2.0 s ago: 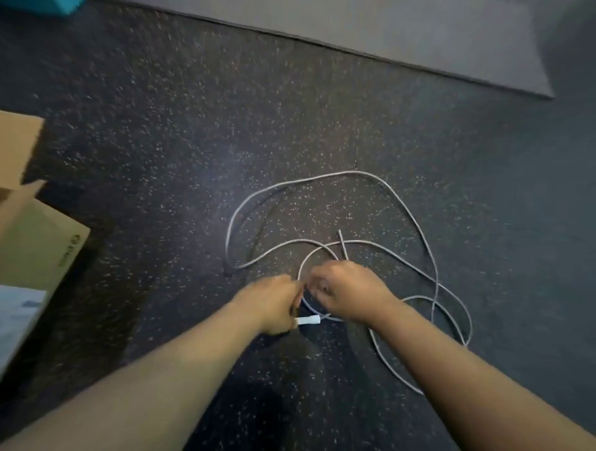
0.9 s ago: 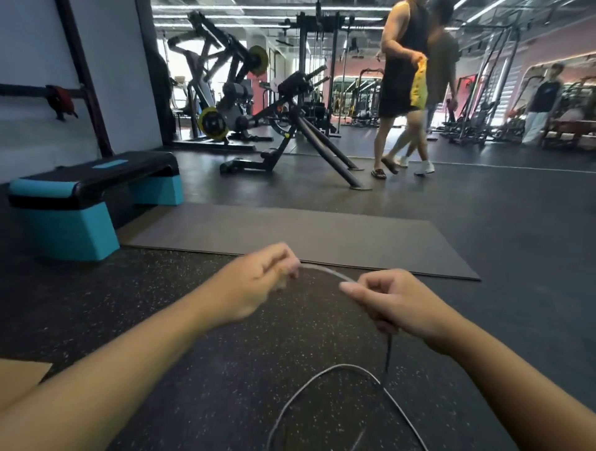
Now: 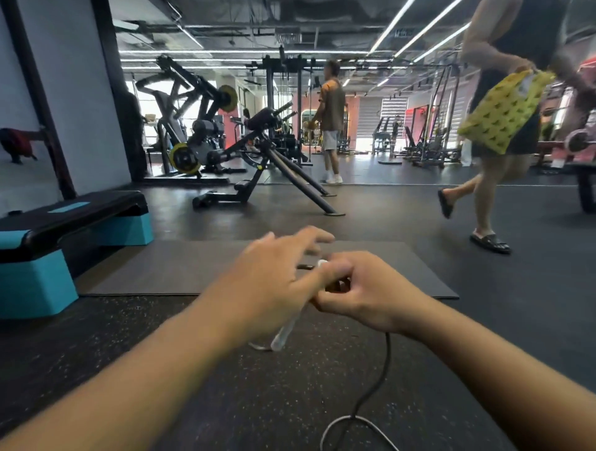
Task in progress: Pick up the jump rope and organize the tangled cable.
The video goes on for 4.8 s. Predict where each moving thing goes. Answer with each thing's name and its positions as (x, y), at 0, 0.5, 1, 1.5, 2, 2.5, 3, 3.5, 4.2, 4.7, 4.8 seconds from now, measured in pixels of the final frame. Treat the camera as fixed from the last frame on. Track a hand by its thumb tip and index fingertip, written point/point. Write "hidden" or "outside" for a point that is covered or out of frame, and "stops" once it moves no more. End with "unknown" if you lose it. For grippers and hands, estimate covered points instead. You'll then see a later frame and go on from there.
gray jump rope with white handle: (312, 302) (305, 315) (319, 319) (303, 326) (226, 249) (282, 195) (309, 253) (346, 322) (288, 309) (306, 201) (286, 188)
left hand: (345, 263)/(339, 243) (326, 232)/(309, 255) (318, 310)/(303, 306) (316, 295)/(270, 324) (202, 219)/(181, 260) (258, 195)/(289, 198) (293, 264)/(234, 249) (310, 238)/(319, 240) (305, 286)/(281, 285) (271, 192)/(290, 206) (271, 191)/(289, 193)
right hand: (312, 298)/(324, 296) (310, 303)/(311, 323) (311, 302)/(327, 324) (346, 314)/(353, 317) (425, 225)/(445, 245) (303, 243)/(292, 234) (335, 220)/(332, 241) (332, 281)/(343, 283) (380, 273)/(421, 284) (352, 262)/(338, 261) (338, 265)/(323, 250)

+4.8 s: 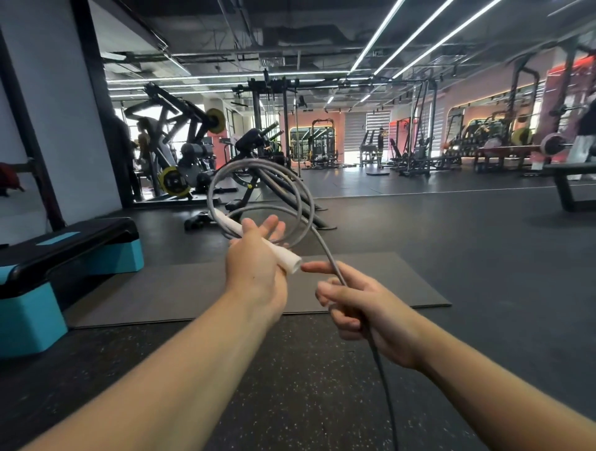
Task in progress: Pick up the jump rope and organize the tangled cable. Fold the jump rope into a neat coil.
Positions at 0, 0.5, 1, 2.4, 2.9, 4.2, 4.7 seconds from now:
gray jump rope with white handle: (265, 214) (290, 210) (331, 294) (259, 341) (197, 315) (289, 238) (320, 272)
left hand: (252, 217)/(270, 218) (303, 227)/(328, 229) (310, 261)/(305, 167) (282, 321)/(259, 304) (211, 273)/(206, 278) (296, 252)/(277, 246) (295, 221)/(306, 243)
right hand: (318, 285)/(304, 271) (307, 244)/(302, 243) (313, 251)/(327, 284) (372, 279)/(416, 286) (413, 301)/(453, 307) (326, 220)/(325, 244) (329, 231)/(351, 251)

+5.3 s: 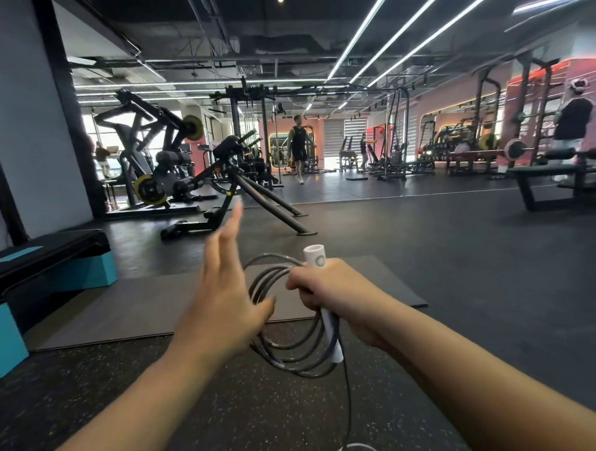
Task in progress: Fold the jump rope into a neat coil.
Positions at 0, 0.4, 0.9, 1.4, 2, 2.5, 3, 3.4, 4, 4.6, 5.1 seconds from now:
gray jump rope with white handle: (296, 316) (290, 341) (307, 372) (162, 390) (268, 255) (263, 246) (249, 278) (267, 332) (280, 344) (285, 355) (265, 405)
left hand: (286, 294)/(282, 218) (261, 270)/(295, 253) (277, 312)/(293, 301) (180, 361)/(172, 352) (257, 257)/(277, 274) (272, 265)/(303, 272) (253, 300)/(209, 283) (292, 318)/(290, 292) (305, 292)/(306, 286) (298, 307)/(285, 290) (279, 353)/(255, 364)
right hand: (286, 282)/(297, 286) (278, 304)/(289, 304) (287, 332)/(307, 342) (366, 272)/(404, 282) (314, 269)/(268, 275) (288, 265)/(275, 285) (285, 277)/(289, 302) (281, 288)/(294, 288) (290, 280)/(293, 286) (288, 335)/(308, 322) (306, 328)/(313, 313)

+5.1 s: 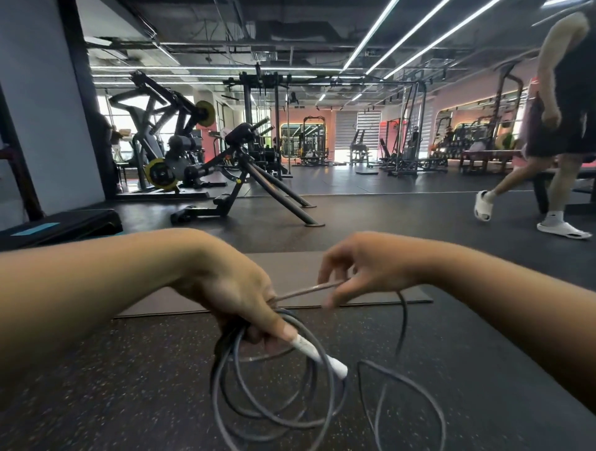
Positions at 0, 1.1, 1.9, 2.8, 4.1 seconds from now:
gray jump rope with white handle: (279, 377) (284, 186) (298, 266) (308, 307) (286, 236)
left hand: (294, 330)/(271, 339) (259, 200)/(286, 217) (294, 254)/(289, 181) (324, 261)/(311, 266) (257, 193)/(257, 212)
right hand: (321, 309)/(327, 296) (277, 218)/(270, 228) (313, 260)/(328, 268) (308, 247)/(309, 239) (322, 236)/(298, 256)

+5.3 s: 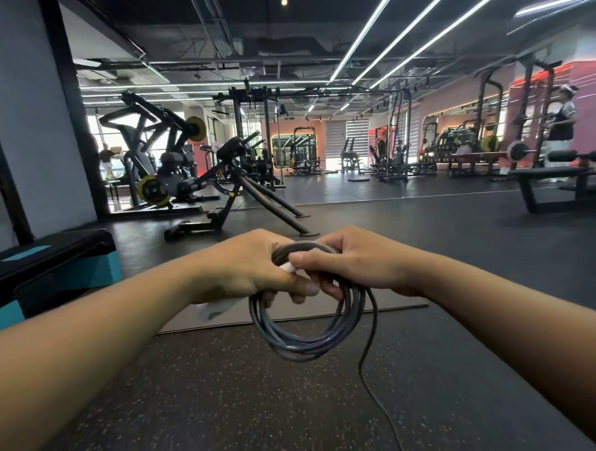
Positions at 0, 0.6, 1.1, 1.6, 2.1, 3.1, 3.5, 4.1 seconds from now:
gray jump rope with white handle: (305, 307) (200, 294) (249, 219) (266, 210) (296, 274) (294, 310) (268, 249) (275, 215)
left hand: (318, 288)/(311, 281) (222, 269)/(203, 270) (222, 211)/(234, 230) (261, 224)/(290, 235) (266, 246)/(289, 160) (291, 262)/(283, 260) (248, 235)/(246, 249) (282, 233)/(300, 241)
right hand: (290, 257)/(304, 284) (356, 260)/(399, 268) (303, 239)/(297, 263) (270, 238)/(271, 241) (293, 241)/(300, 256) (292, 260)/(319, 273) (350, 237)/(380, 256) (275, 235)/(271, 243)

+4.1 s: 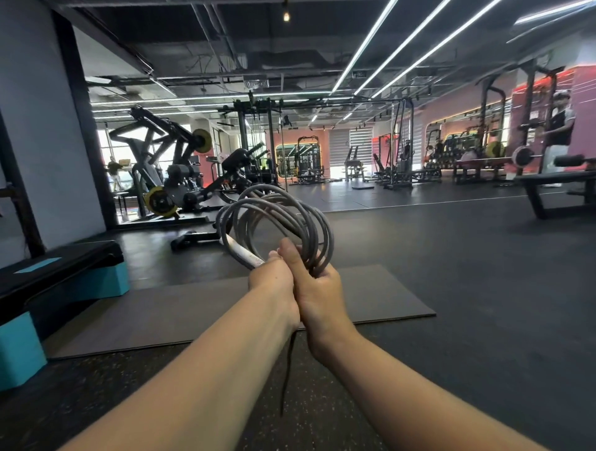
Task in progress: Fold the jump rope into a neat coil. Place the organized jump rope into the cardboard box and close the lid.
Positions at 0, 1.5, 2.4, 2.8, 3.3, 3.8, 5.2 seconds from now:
gray jump rope with white handle: (277, 228) (310, 332) (291, 229) (302, 239) (298, 277) (247, 285) outside
left hand: (284, 246)/(302, 253) (351, 292)/(334, 291) (266, 196)/(266, 220) (272, 216)/(276, 246) (302, 271)/(307, 246) (242, 262)/(241, 259) unknown
right hand: (277, 249)/(273, 256) (304, 257)/(317, 245) (320, 222)/(293, 244) (313, 227)/(303, 257) (297, 254)/(317, 274) (260, 254)/(261, 261) outside

